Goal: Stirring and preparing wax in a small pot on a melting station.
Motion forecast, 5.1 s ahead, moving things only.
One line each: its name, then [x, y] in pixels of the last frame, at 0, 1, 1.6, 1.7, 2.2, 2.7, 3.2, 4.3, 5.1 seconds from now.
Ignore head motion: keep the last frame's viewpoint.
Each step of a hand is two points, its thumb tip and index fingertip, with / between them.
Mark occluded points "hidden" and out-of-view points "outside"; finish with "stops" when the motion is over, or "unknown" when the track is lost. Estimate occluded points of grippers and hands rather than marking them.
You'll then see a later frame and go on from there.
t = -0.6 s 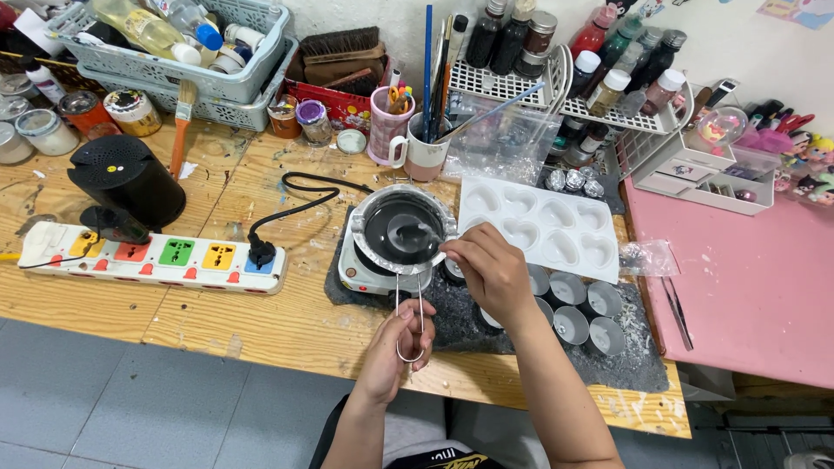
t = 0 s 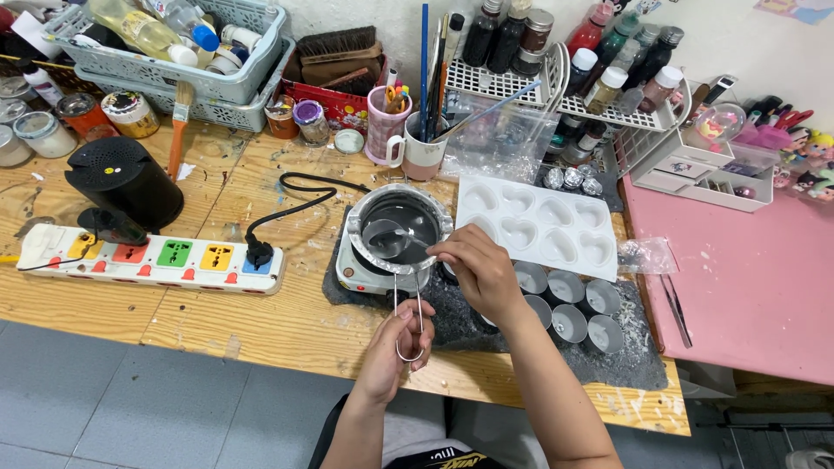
metal spoon: [409, 238] [427, 239] [417, 241] [420, 240] [414, 232] [421, 230] [425, 233] [428, 231] [418, 234]
left hand: [406, 309]/[429, 314] [406, 310]/[429, 315] [404, 305]/[433, 314] [405, 304]/[434, 314] [418, 304]/[441, 317] [425, 294]/[436, 314] [403, 290]/[407, 301] stops
right hand: [437, 254]/[434, 248] [448, 248]/[447, 245] [443, 259]/[443, 255] [444, 259]/[444, 253] [442, 258]/[437, 248] [451, 256]/[447, 247] [455, 252]/[453, 247] [450, 244]/[450, 240] [446, 248]/[443, 245]

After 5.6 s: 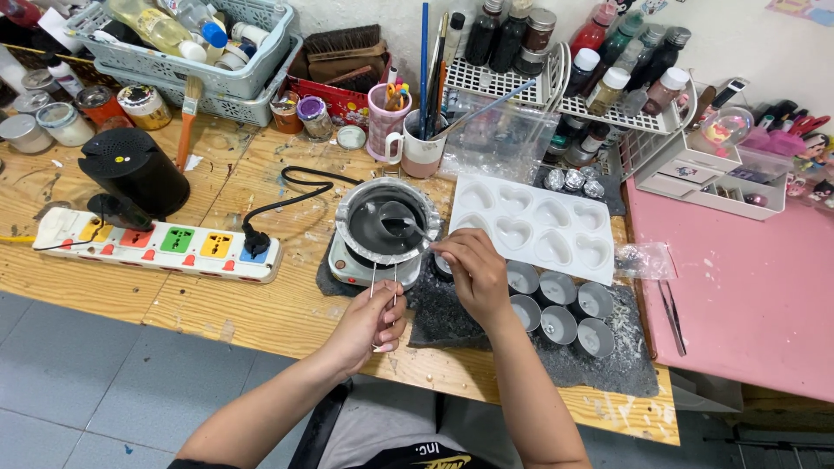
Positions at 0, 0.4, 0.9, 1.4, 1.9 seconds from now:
left hand: [392, 283]/[400, 295] [393, 284]/[401, 295] [393, 285]/[398, 296] [394, 285]/[403, 291] [404, 285]/[416, 286]

